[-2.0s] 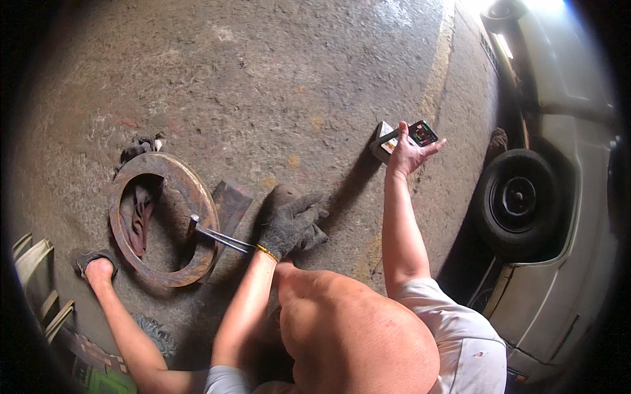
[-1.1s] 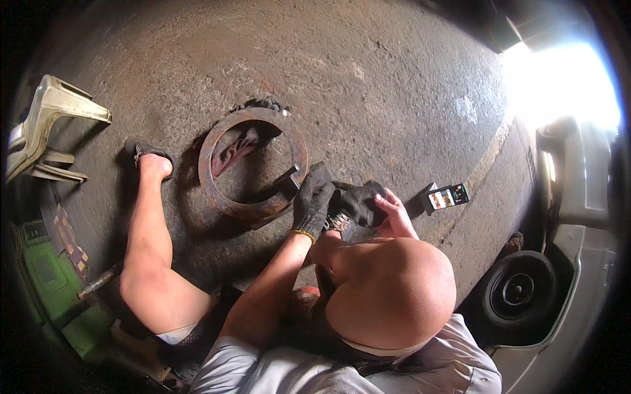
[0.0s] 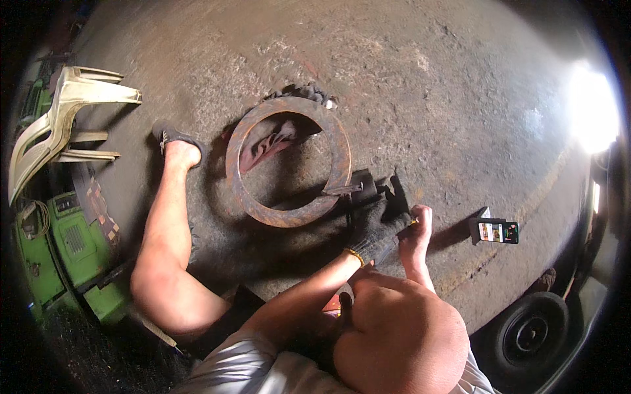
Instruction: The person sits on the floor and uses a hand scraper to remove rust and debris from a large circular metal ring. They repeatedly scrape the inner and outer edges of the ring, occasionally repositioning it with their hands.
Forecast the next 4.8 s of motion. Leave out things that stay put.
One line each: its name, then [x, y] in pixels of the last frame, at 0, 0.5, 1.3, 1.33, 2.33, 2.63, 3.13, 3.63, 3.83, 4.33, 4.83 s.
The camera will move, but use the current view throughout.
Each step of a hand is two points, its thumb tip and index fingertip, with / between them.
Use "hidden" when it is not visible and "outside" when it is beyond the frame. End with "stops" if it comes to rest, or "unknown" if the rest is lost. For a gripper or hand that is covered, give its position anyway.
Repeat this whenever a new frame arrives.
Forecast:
large rusty metal ring: [289, 162] [289, 162] [289, 162] [289, 162] [289, 162] [289, 162] [289, 162] [291, 165] [284, 161] [285, 147] [286, 160]
metal chipping hammer scraper: [343, 190] [343, 190] [343, 190] [343, 190] [343, 190] [343, 190] [352, 198] [370, 199] [388, 186] hidden [371, 232]
left hand: [407, 219]/[396, 208] [381, 201]/[381, 200] [428, 227]/[428, 224] [428, 227]/[428, 224] [443, 236]/[441, 235] [435, 244]/[436, 239] [309, 208]/[296, 198] [248, 189]/[244, 193] [224, 179]/[234, 181] [242, 152]/[238, 143] [233, 175]/[238, 176]
right hand: [406, 226]/[412, 214] [409, 239]/[399, 227] [435, 205]/[420, 195] [438, 203]/[421, 191] [451, 181]/[429, 163] [458, 180]/[435, 163] [356, 217]/[363, 214] [363, 208]/[367, 207] [386, 203]/[386, 197] [579, 253]/[572, 190] [363, 220]/[363, 227]

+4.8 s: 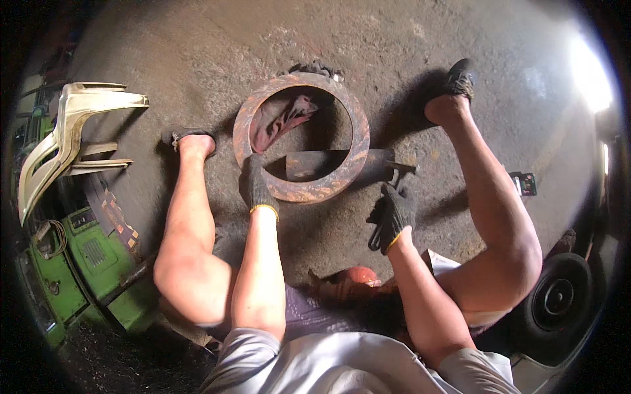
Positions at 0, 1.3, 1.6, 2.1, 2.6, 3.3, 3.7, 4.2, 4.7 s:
metal chipping hammer scraper: [396, 181] [433, 131] [406, 149] [396, 127] [401, 125] [355, 88] [347, 91] [354, 93] [351, 89]
left hand: [251, 155]/[256, 158] [350, 182]/[340, 156] [279, 179]/[273, 183] [278, 177]/[275, 184] [320, 178]/[277, 171] [361, 163]/[355, 152] stops
right hand: [385, 180]/[386, 188] [431, 133]/[431, 135] [395, 155]/[399, 154] [390, 142]/[391, 138] [398, 138]/[400, 138] [359, 110]/[369, 107] [358, 113]/[371, 112] [360, 109]/[375, 110] [353, 108]/[370, 111]

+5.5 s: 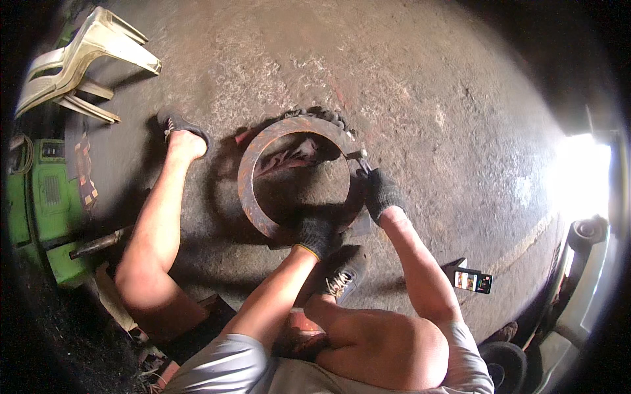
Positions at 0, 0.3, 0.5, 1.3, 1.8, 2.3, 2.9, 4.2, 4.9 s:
metal chipping hammer scraper: [363, 164] [372, 172] [369, 176] [366, 167] [373, 161] [364, 164] [369, 157] [366, 156] [368, 161]
left hand: [339, 230]/[343, 216] [343, 221]/[356, 196] [344, 223]/[353, 198] [344, 224]/[356, 202] [339, 226]/[347, 211] [340, 228]/[340, 214] [339, 229]/[342, 212] [339, 232]/[341, 216] [342, 227]/[344, 217]
right hand: [360, 176]/[371, 181] [364, 180]/[371, 183] [363, 189]/[370, 188] [358, 180]/[370, 186] [365, 170]/[370, 176] [355, 175]/[366, 179] [360, 166]/[370, 170] [363, 160]/[373, 168] [364, 173]/[374, 176]

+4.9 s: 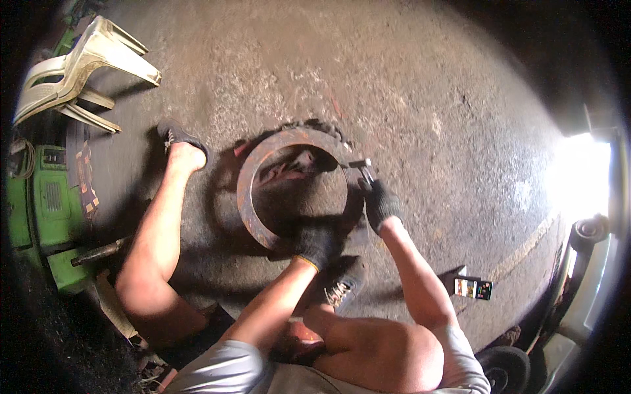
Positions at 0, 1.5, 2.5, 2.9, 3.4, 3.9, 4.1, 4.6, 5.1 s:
metal chipping hammer scraper: [365, 172] [363, 172] [397, 177] [373, 164] [390, 188] [410, 241] [398, 256] [388, 220] [364, 215]
left hand: [340, 238]/[342, 228] [340, 240]/[341, 229] [260, 210]/[237, 205] [256, 206]/[243, 209] [257, 178]/[240, 181] [253, 178]/[227, 160] [275, 215]/[260, 195] [346, 239]/[331, 211] [349, 233]/[336, 226]
right hand: [361, 184]/[371, 187] [359, 180]/[366, 184] [385, 185]/[379, 184] [361, 171]/[358, 174] [375, 195]/[373, 194] [412, 243]/[403, 240] [390, 264]/[383, 268] [377, 231]/[374, 232] [356, 221]/[359, 221]

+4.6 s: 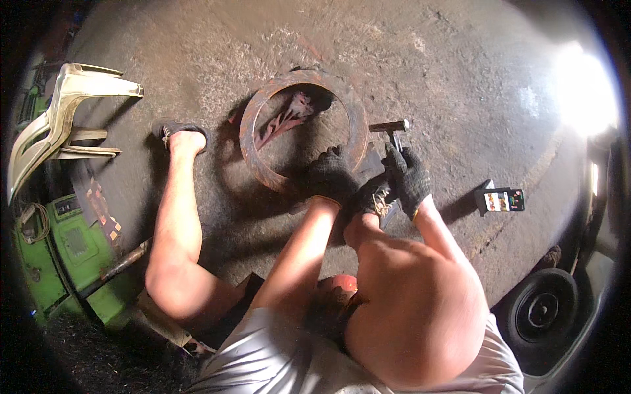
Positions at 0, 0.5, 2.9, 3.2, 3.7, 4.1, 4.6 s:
metal chipping hammer scraper: [395, 139] [371, 142] [371, 141] [371, 152] [367, 153] [373, 153] [373, 152]
left hand: [362, 173]/[339, 149] [362, 165]/[347, 163] [353, 162]/[339, 162] [359, 169]/[344, 157] [354, 165]/[339, 158] stops
right hand: [388, 152]/[387, 156] [364, 149]/[369, 151] [365, 150]/[371, 150] [369, 162]/[369, 158] [368, 161]/[370, 159] [372, 161]/[372, 159] [373, 169]/[375, 162]

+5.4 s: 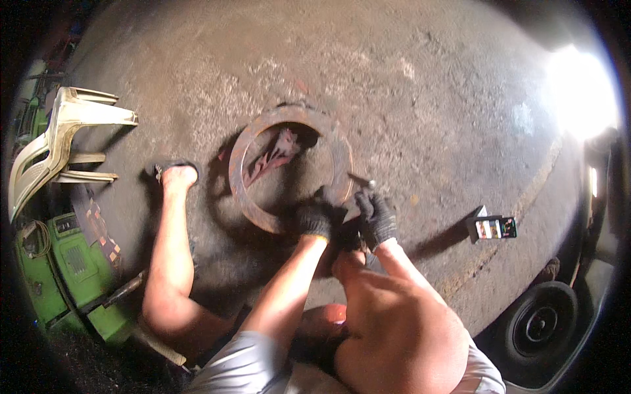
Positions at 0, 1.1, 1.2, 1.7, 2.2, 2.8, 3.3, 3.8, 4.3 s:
metal chipping hammer scraper: [366, 187] [369, 203] [361, 200] [361, 198] [369, 200] [370, 196] [377, 190] [373, 189] [374, 181]
right hand: [360, 202]/[360, 193] [361, 212]/[365, 211] [359, 212]/[364, 213] [360, 207]/[364, 202] [359, 208]/[365, 206] [361, 210]/[363, 206] [366, 200]/[369, 189] [362, 204]/[362, 194] [364, 185]/[363, 181]

